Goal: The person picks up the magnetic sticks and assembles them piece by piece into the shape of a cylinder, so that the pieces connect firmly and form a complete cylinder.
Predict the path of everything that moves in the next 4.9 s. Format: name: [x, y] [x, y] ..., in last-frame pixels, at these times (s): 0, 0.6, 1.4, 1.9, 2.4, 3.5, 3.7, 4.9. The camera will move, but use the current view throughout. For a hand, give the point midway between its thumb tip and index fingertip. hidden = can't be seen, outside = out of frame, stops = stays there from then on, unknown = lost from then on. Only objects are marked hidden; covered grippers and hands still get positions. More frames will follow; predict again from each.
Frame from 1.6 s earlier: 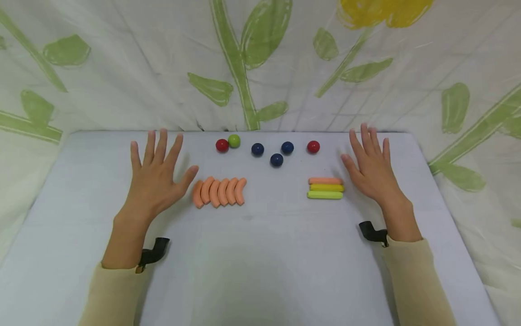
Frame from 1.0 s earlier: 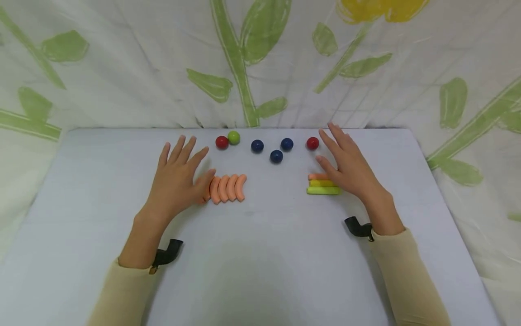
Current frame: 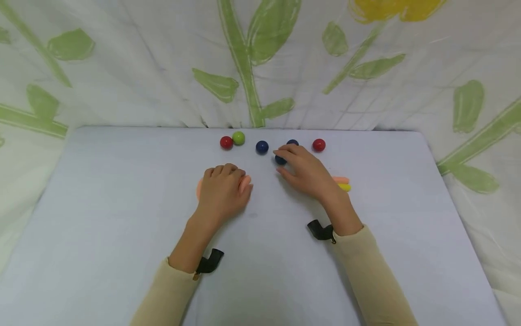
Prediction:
curved peach magnetic stick: [245, 183] [252, 184] [266, 200] [266, 204] [264, 212] [263, 213] [263, 214] [263, 218]
dark blue magnetic ball: [280, 159] [281, 161] [282, 164] [281, 177] [280, 191] [275, 196] stops
left hand: [242, 181] [251, 182] [271, 191] [269, 195] [266, 203] stops
right hand: [272, 162] [277, 163] [277, 165] [277, 181] [275, 193] [272, 198] stops

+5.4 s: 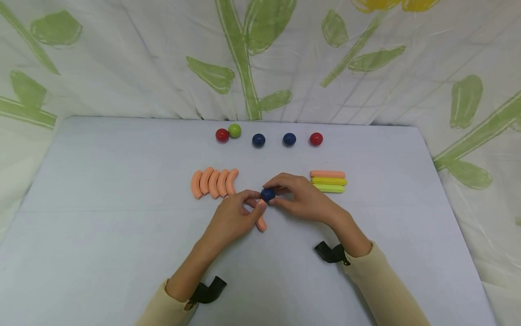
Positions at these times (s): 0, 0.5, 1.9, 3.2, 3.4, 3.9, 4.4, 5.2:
curved peach magnetic stick: [259, 216] [258, 222] [250, 233] [241, 240] stops
curved peach magnetic stick: [230, 180] [230, 180] [230, 180] [230, 180] [230, 180] [232, 185] [240, 184] [260, 193]
dark blue magnetic ball: [268, 195] [266, 197] [255, 207] [248, 213] [247, 213] stops
left hand: [260, 201] [260, 201] [250, 210] [243, 217] [243, 216] [239, 215] stops
right hand: [264, 197] [262, 200] [253, 210] [245, 184] [236, 182] [228, 182] [237, 184] [257, 193]

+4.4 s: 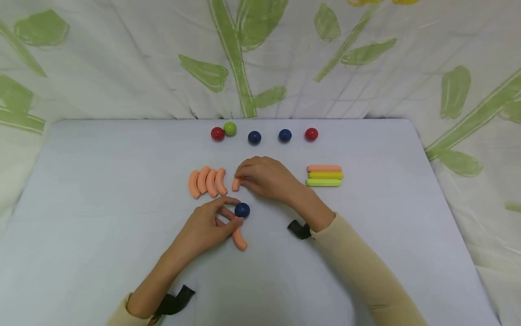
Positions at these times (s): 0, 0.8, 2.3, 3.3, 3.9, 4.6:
curved peach magnetic stick: [238, 237] [241, 235] [249, 242] [253, 246] stops
curved peach magnetic stick: [238, 181] [259, 190] [254, 201] [252, 201] [250, 201] [245, 203]
dark blue magnetic ball: [242, 210] [242, 209] [242, 217] [242, 224] stops
left hand: [238, 213] [238, 212] [241, 217] [247, 207] [244, 206] [241, 204]
right hand: [235, 182] [255, 191] [249, 202] [251, 201] [255, 198] [253, 145]

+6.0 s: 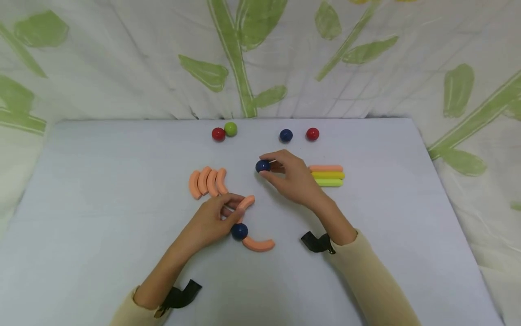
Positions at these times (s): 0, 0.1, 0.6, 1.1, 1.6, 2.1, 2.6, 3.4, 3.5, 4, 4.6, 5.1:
curved peach magnetic stick: [259, 246] [259, 246] [260, 246] [259, 245] [259, 246] [268, 247] stops
curved peach magnetic stick: [242, 207] [242, 207] [243, 207] [242, 206] [242, 208] [241, 217] [239, 221] [235, 225] stops
dark blue magnetic ball: [239, 231] [240, 231] [240, 230] [240, 230] [240, 232] [246, 239] [244, 243] [245, 244] stops
dark blue magnetic ball: [263, 167] [263, 175] [268, 191] [264, 195] [261, 197] [257, 199] [255, 202] [247, 202] [246, 203] stops
right hand: [256, 167] [259, 175] [263, 192] [260, 196] [258, 198] [255, 200] [255, 198] [258, 179] [255, 178] [251, 174] [269, 140] [275, 138]

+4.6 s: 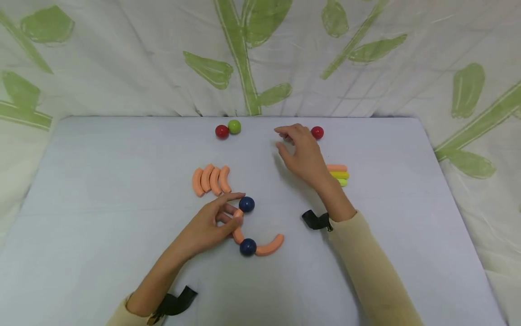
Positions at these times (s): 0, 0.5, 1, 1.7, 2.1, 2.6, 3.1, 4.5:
dark blue magnetic ball: [290, 134] [289, 134] [288, 140] [276, 148] [268, 172] [280, 200] [283, 210] [280, 215]
right hand: [273, 138] [279, 136] [282, 139] [269, 150] [263, 174] [274, 202] [278, 212] [275, 217]

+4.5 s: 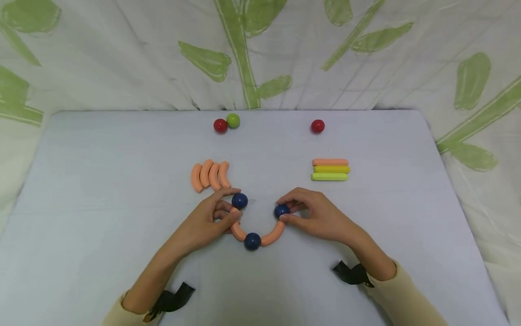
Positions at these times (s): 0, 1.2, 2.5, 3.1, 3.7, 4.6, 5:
curved peach magnetic stick: [223, 174] [223, 174] [221, 177] [226, 180] [244, 179] [255, 192] [257, 194]
right hand: [276, 213] [272, 203] [220, 174] [224, 183] [237, 182] [248, 197] [251, 198]

